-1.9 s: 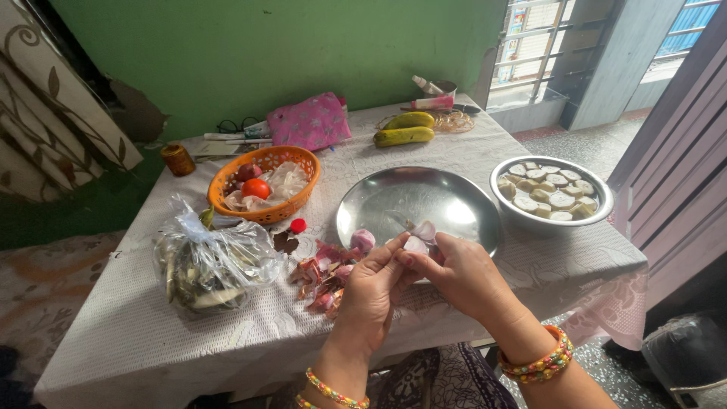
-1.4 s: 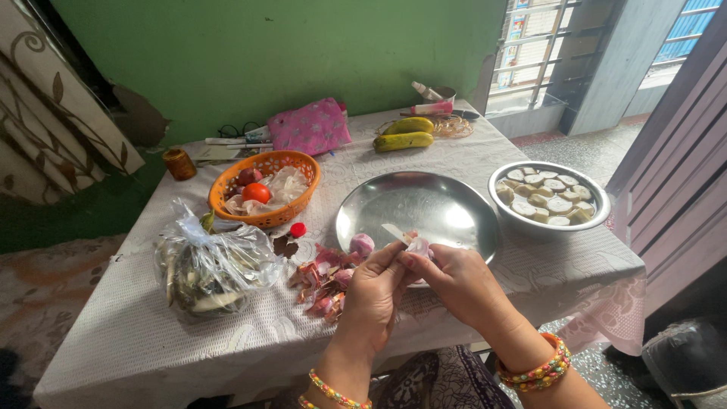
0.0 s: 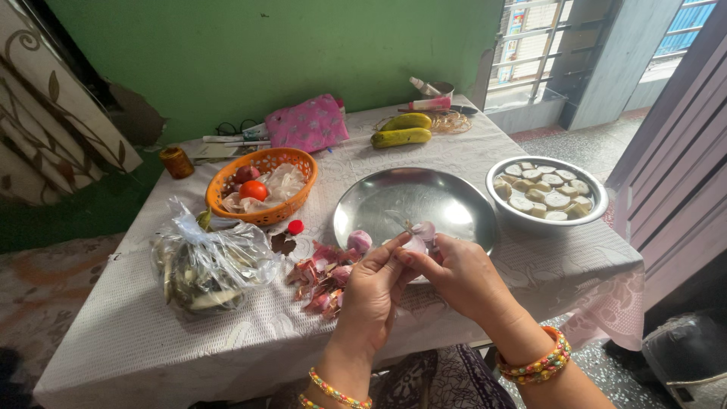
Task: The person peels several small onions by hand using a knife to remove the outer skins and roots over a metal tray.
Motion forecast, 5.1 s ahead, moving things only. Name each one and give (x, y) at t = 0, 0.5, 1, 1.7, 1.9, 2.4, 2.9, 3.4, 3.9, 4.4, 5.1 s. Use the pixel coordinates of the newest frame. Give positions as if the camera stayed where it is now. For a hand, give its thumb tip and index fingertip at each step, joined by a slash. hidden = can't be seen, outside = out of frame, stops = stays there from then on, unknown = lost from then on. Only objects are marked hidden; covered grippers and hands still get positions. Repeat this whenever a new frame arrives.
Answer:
small kitchen knife: (412, 232) (402, 234) (396, 236) (414, 233) (412, 233) (399, 229) (396, 231) (400, 226) (427, 219) (449, 218) (378, 218)
left hand: (400, 250)/(413, 234) (399, 248)/(412, 233) (397, 248)/(406, 230) (399, 254)/(409, 238) (399, 251)/(410, 237) (401, 245)/(411, 231) (400, 247)/(404, 232) (401, 244)/(400, 241) (392, 248)/(395, 235) (400, 241)/(406, 235) (331, 246)/(340, 241)
right hand: (406, 255)/(428, 258) (405, 252)/(410, 259) (405, 250)/(411, 254) (403, 256)/(434, 261) (404, 254)/(431, 261) (410, 247)/(409, 251) (408, 243)/(401, 256) (415, 236)/(415, 235) (441, 243)/(447, 237) (455, 243)/(470, 240) (389, 242)/(401, 238)

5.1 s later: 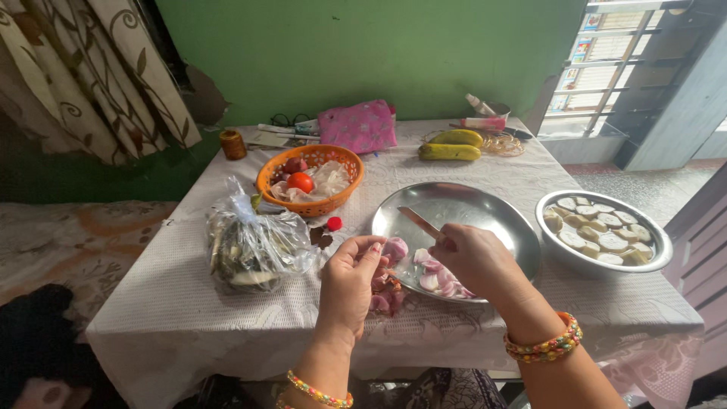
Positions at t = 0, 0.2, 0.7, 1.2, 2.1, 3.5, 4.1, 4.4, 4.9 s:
small kitchen knife: (426, 226) (456, 219) (484, 255) (432, 232) (385, 251) (357, 267) (349, 271) (356, 267) (365, 254)
small pink onion: hidden hidden hidden hidden (371, 272) (365, 278) (362, 276) (365, 273) (331, 273)
left hand: (378, 246)/(386, 242) (376, 251)/(384, 247) (399, 255)/(408, 251) (381, 258)/(393, 255) (366, 265)/(379, 260) (348, 263)/(373, 267) (343, 259)/(360, 258) (353, 259)/(366, 257) (313, 255)/(328, 261)
right hand: (433, 252)/(445, 250) (461, 247)/(473, 243) (487, 278)/(504, 276) (438, 265)/(437, 250) (379, 297)/(407, 267) (361, 300)/(377, 296) (355, 292)/(348, 294) (367, 282)/(375, 309) (372, 276)/(392, 286)

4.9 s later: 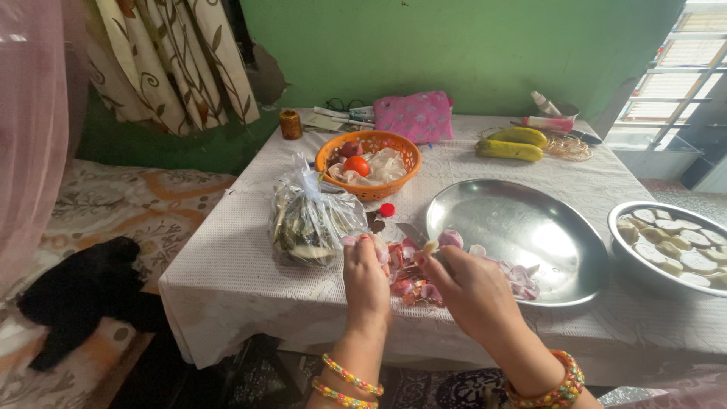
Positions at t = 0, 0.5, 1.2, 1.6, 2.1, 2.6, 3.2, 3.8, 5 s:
small kitchen knife: (417, 237) (418, 234) (452, 238) (481, 239) (498, 244) (497, 240) (505, 250) (524, 232) (514, 241)
small pink onion: (379, 252) (390, 250) (439, 262) (473, 256) (498, 268) (504, 263) (491, 263) (493, 248) (516, 257)
left hand: (364, 233)/(377, 241) (374, 233)/(382, 235) (425, 245)/(435, 241) (453, 252)/(470, 245) (485, 270)/(498, 261) (494, 266)/(501, 252) (495, 254)/(494, 239) (493, 253)/(494, 241) (503, 263)/(514, 249)
right hand: (423, 259)/(441, 272) (420, 254)/(442, 257) (435, 282)/(465, 274) (468, 271)/(490, 278) (487, 283)/(515, 287) (497, 272)/(508, 287) (506, 264)/(497, 275) (523, 247)/(547, 267) (507, 269)/(518, 277)

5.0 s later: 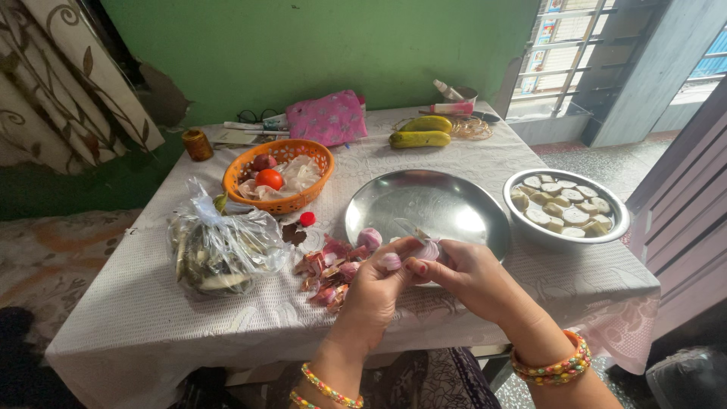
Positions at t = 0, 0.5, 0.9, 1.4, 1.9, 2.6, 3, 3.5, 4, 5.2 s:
small kitchen knife: (421, 235) (414, 239) (419, 233) (429, 213) (411, 223) (412, 235) (400, 240) (396, 233) (412, 220) (402, 229)
small pink onion: (424, 251) (410, 254) (393, 253) (406, 243) (413, 248) (413, 252) (408, 246) (392, 245) (416, 242) (410, 239)
left hand: (412, 260)/(422, 243) (413, 255)/(425, 246) (402, 251)/(403, 234) (392, 251)/(403, 236) (397, 250)/(409, 237) (399, 256)/(411, 238) (396, 252)/(409, 235) (396, 242)/(404, 229) (401, 249)/(415, 233) (406, 241)/(420, 235)
right hand: (417, 265)/(432, 268) (417, 256)/(416, 265) (417, 244)/(430, 262) (428, 231)/(447, 245) (409, 265)/(427, 252) (406, 264)/(427, 265) (404, 255)/(422, 265) (407, 250)/(420, 257) (407, 258)/(434, 255) (411, 247)/(415, 260)

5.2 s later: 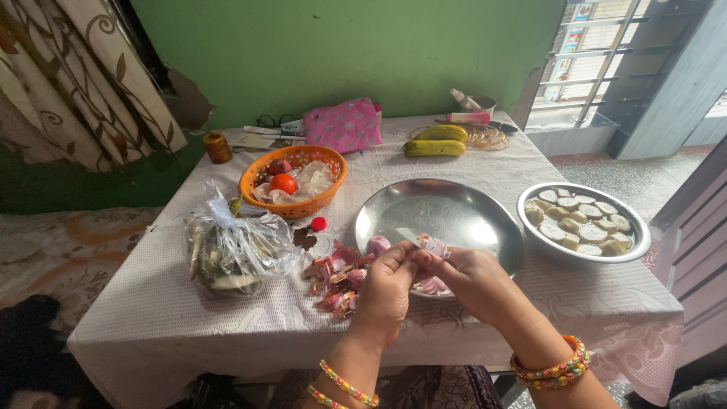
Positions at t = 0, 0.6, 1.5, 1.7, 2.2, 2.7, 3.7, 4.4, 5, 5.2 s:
small kitchen knife: (415, 239) (434, 229) (424, 226) (427, 234) (423, 239) (416, 239) (419, 229) (406, 241) (423, 233) (416, 230)
left hand: (418, 251)/(433, 246) (415, 250)/(420, 237) (418, 260)/(426, 240) stops
right hand: (423, 257)/(427, 270) (432, 245)/(453, 270) (419, 265)/(448, 260) (420, 268)/(446, 267) (422, 261)/(452, 274) (422, 255)/(426, 260) (421, 259)/(443, 271) (419, 260)/(421, 267) (415, 267)/(443, 270) (417, 265)/(440, 270)

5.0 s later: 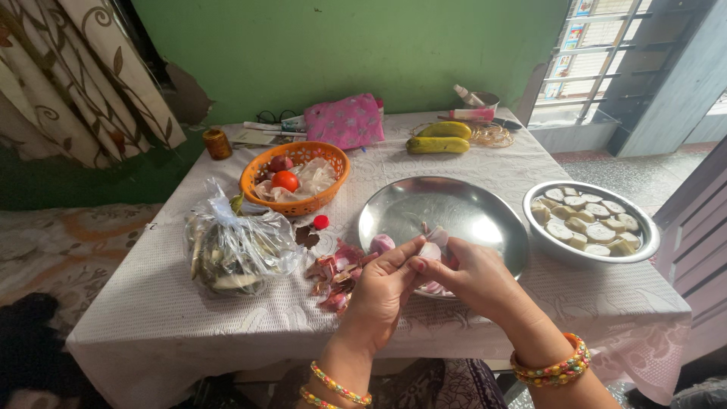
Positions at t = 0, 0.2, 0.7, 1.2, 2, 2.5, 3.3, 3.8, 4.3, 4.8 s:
small kitchen knife: (426, 231) (419, 227) (418, 231) (409, 236) (427, 231) (418, 230) (419, 231) (432, 238) (414, 237) (411, 235)
right hand: (418, 264)/(446, 267) (420, 263)/(443, 268) (421, 260)/(437, 270) (423, 255)/(428, 266) (421, 258)/(444, 267) (421, 256)/(438, 269) (417, 259)/(445, 272) (419, 262)/(451, 273) (420, 255)/(426, 263) (422, 251)/(428, 263)

